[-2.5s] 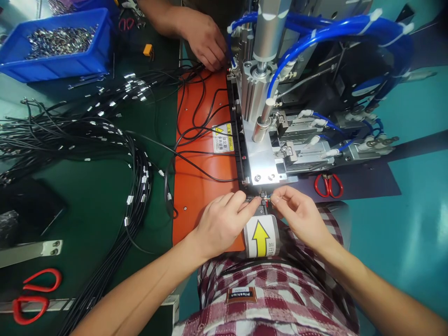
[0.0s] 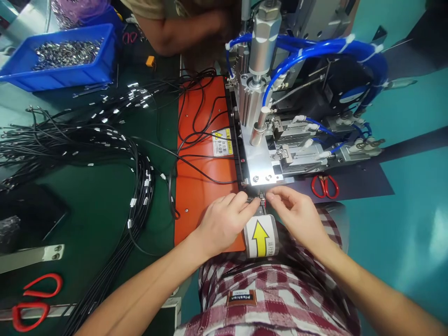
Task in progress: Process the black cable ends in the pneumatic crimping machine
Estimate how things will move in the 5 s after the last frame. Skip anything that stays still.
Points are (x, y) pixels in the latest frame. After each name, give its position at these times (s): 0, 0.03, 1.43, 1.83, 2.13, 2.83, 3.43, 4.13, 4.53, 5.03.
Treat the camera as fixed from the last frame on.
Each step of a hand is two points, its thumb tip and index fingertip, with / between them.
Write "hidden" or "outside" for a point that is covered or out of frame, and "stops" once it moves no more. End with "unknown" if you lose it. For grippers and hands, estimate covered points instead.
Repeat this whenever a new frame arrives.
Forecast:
right hand: (268, 195)/(265, 198) (266, 195)/(265, 199) (267, 190)/(268, 201) (267, 200)/(265, 207) (264, 202)/(262, 210) (271, 197)/(272, 207) stops

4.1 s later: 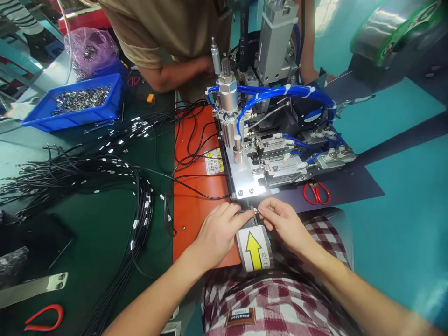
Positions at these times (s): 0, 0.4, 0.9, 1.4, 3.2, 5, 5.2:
black cable with stripped wire ends: (244, 211) (243, 210) (247, 211) (225, 217) (207, 209) stops
black cable with stripped wire ends: hidden hidden hidden hidden (103, 308) hidden (250, 295)
left hand: (239, 220)/(252, 213) (242, 220)/(250, 212) (247, 225)/(255, 214) (219, 248)/(217, 223) (116, 301)/(131, 286) (99, 213)/(89, 212) (196, 327)/(197, 283)
right hand: (256, 204)/(263, 214) (256, 204)/(263, 215) (257, 206)/(261, 216) (256, 209)/(261, 217) (211, 329)/outside unknown

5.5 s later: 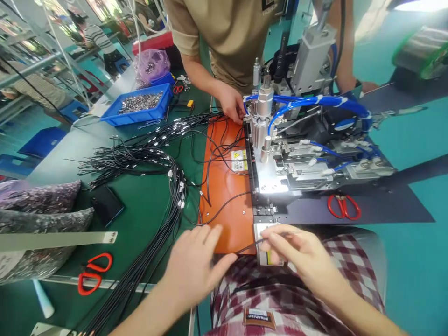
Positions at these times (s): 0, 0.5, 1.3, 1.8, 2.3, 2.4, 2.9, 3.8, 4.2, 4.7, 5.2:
black cable with stripped wire ends: (246, 247) (265, 237) (263, 228) (265, 229) (264, 230) (264, 233) (265, 230) (264, 232) (263, 231) (262, 231) (266, 236)
left hand: (235, 254)/(226, 235) (274, 239)/(279, 232) (282, 226)/(276, 231) (285, 230)/(276, 236) (283, 232)/(274, 235) (283, 231)/(275, 235) (280, 227)/(282, 229) (277, 229)/(273, 232) (275, 228)/(272, 232) (276, 228)/(272, 232) (285, 238)/(278, 242)
right hand: (267, 234)/(260, 240) (277, 235)/(273, 233) (287, 224)/(284, 230) (285, 228)/(285, 238) (281, 231)/(279, 242) (279, 232)/(276, 243) (276, 235)/(276, 247) (276, 235)/(278, 242) (282, 233)/(282, 241) (278, 238)/(280, 246) (282, 228)/(288, 241)

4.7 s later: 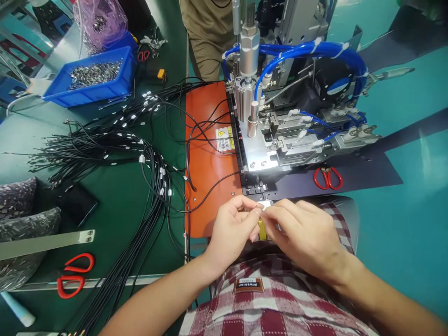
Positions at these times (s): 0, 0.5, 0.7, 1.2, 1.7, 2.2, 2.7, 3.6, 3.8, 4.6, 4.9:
black cable with stripped wire ends: (251, 212) (255, 217) (255, 215) (251, 211) (250, 208) (254, 206) (254, 194) (255, 186) stops
left hand: (264, 208)/(261, 212) (274, 216)/(267, 221) (272, 212)/(265, 219) (266, 205)/(260, 212) (267, 206)/(261, 210) (274, 205)/(265, 209) (255, 197)/(261, 198) (256, 194)/(261, 192) (256, 194)/(260, 192) (258, 191)/(260, 189) (259, 192)/(261, 189)
right hand: (267, 217)/(269, 224) (271, 207)/(277, 218) (269, 206)/(275, 217) (266, 205)/(270, 216) (266, 207)/(270, 216) (266, 206)/(275, 217) (267, 187)/(275, 198) (268, 183)/(273, 192) stops

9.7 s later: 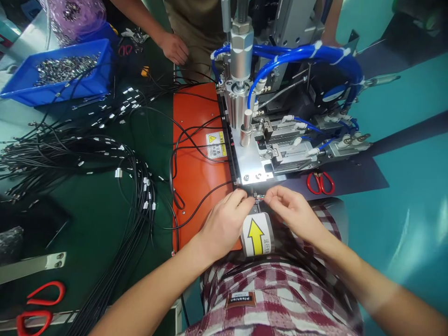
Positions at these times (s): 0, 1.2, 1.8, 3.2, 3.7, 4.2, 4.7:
black cable with stripped wire ends: (249, 196) (247, 197) (246, 201) (230, 203) stops
left hand: (248, 207)/(255, 206) (248, 208)/(251, 202) (248, 217)/(256, 199) (222, 228)/(225, 204) stops

